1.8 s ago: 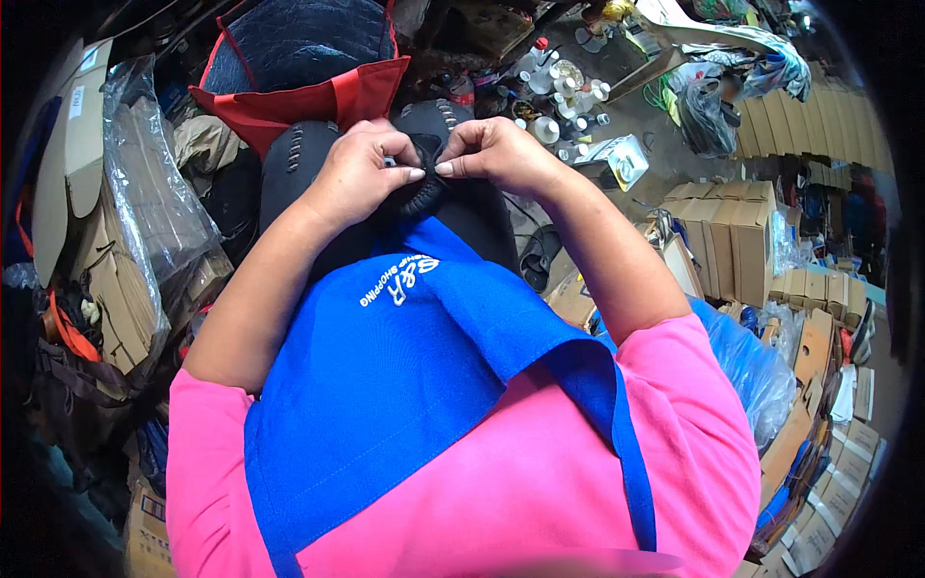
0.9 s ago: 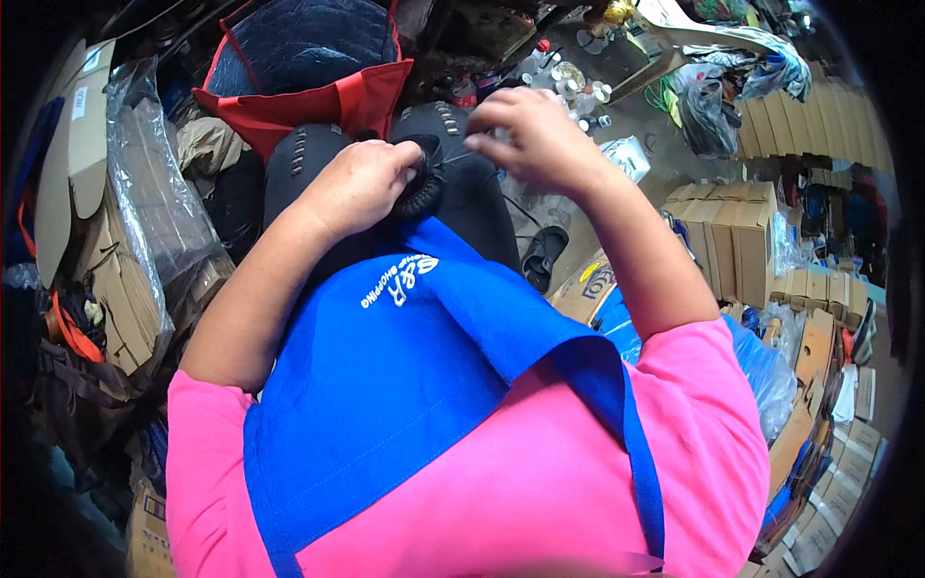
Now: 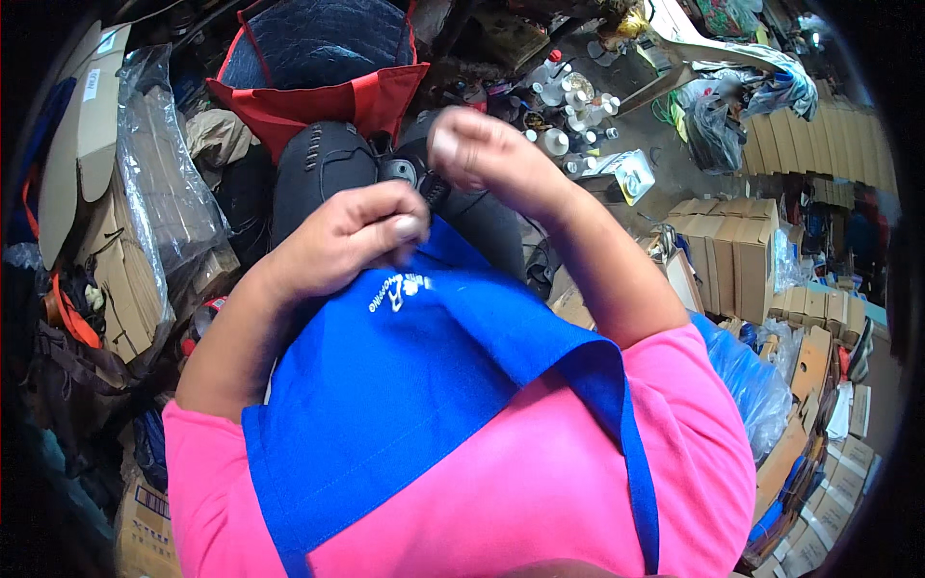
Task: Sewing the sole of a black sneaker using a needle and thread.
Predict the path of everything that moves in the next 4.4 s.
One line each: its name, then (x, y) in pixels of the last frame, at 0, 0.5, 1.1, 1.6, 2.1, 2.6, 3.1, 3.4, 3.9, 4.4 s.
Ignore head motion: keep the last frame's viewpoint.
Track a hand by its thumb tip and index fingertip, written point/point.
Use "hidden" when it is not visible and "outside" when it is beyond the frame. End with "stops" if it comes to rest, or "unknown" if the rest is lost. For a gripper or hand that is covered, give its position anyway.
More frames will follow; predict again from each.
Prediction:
black sneaker: (415, 179) (415, 179) (419, 184) (424, 186) (427, 190) (425, 186) (417, 179) (417, 179) (417, 179) (433, 184)
metal sewing needle: hidden (647, 215) (456, 163) (455, 174) (452, 168) (533, 169) (595, 174) hidden hidden hidden
black thread: (335, 156) (481, 171) (463, 167) (449, 174) (450, 173) (447, 173) (476, 173) (475, 170) (468, 165) (445, 174)
left hand: (416, 232)/(411, 243) (75, 230)/(69, 226) (435, 172)/(440, 157) (431, 175)/(446, 165) (425, 182)/(453, 172) (431, 151)/(429, 134) (307, 105)/(320, 114) (299, 88)/(296, 127) (322, 185)/(337, 156) (409, 217)/(412, 197)
right hand: (438, 145)/(435, 160) (650, 221)/(650, 212) (479, 158)/(470, 148) (476, 189)/(466, 173) (480, 171)/(471, 170) (464, 184)/(462, 171) (611, 175)/(598, 173) (578, 214)/(594, 226) (527, 119)/(526, 88) (458, 175)/(483, 180)

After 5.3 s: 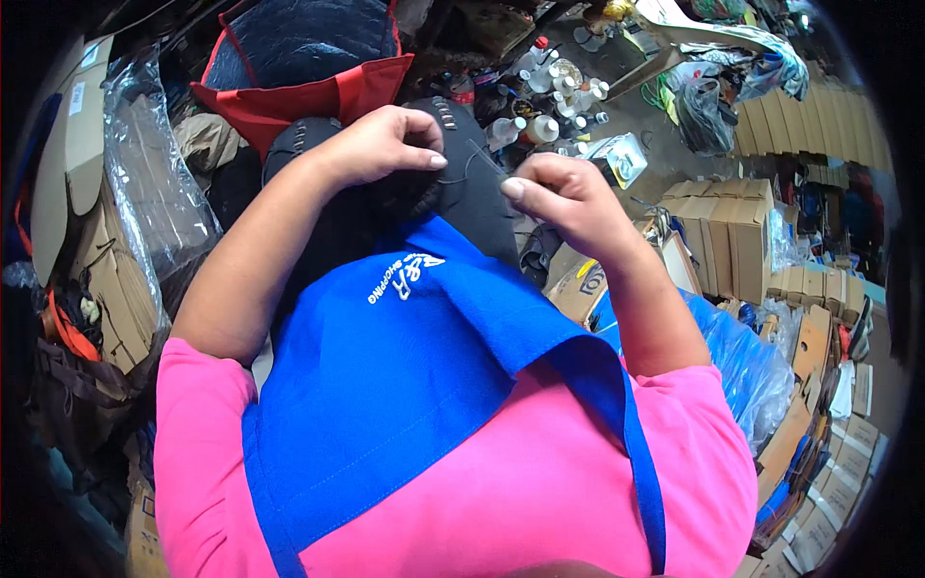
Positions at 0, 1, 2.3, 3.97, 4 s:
metal sewing needle: (487, 160) (451, 171) (420, 172) (440, 181) (440, 181)
black thread: (462, 173) (444, 175) (441, 174) (440, 183) (440, 182)
left hand: (441, 166)/(433, 157) (425, 166)/(444, 163) (386, 181)/(408, 161) (426, 185)/(429, 172) (428, 185)/(430, 173)
right hand: (506, 192)/(508, 198) (482, 187)/(466, 173) (479, 206)/(456, 180) (454, 185)/(447, 173) (452, 183)/(447, 173)

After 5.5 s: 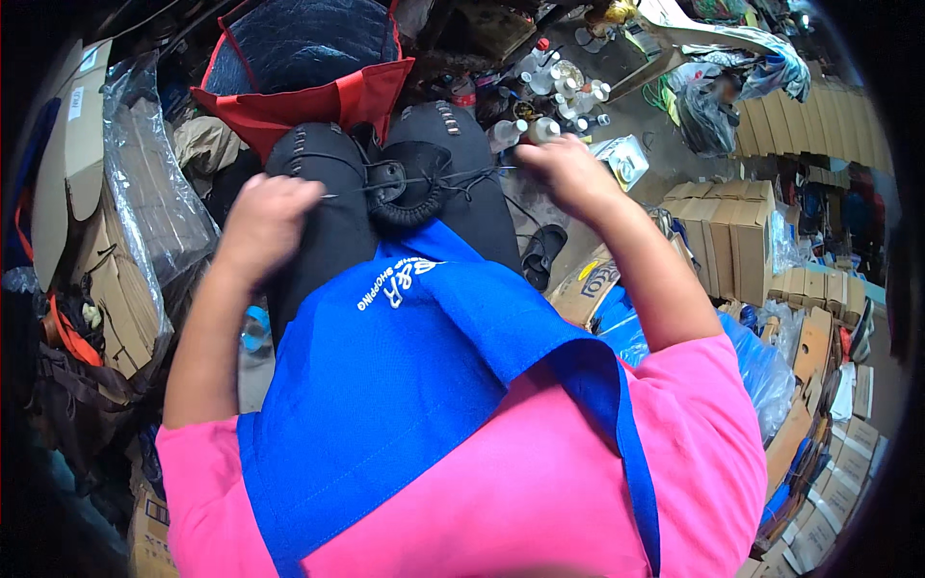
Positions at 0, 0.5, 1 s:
left hand: (302, 206)/(309, 197) (380, 231)/(388, 248) (110, 224)/(104, 214)
right hand: (536, 172)/(534, 164) (498, 156)/(475, 173) (650, 213)/(643, 198)

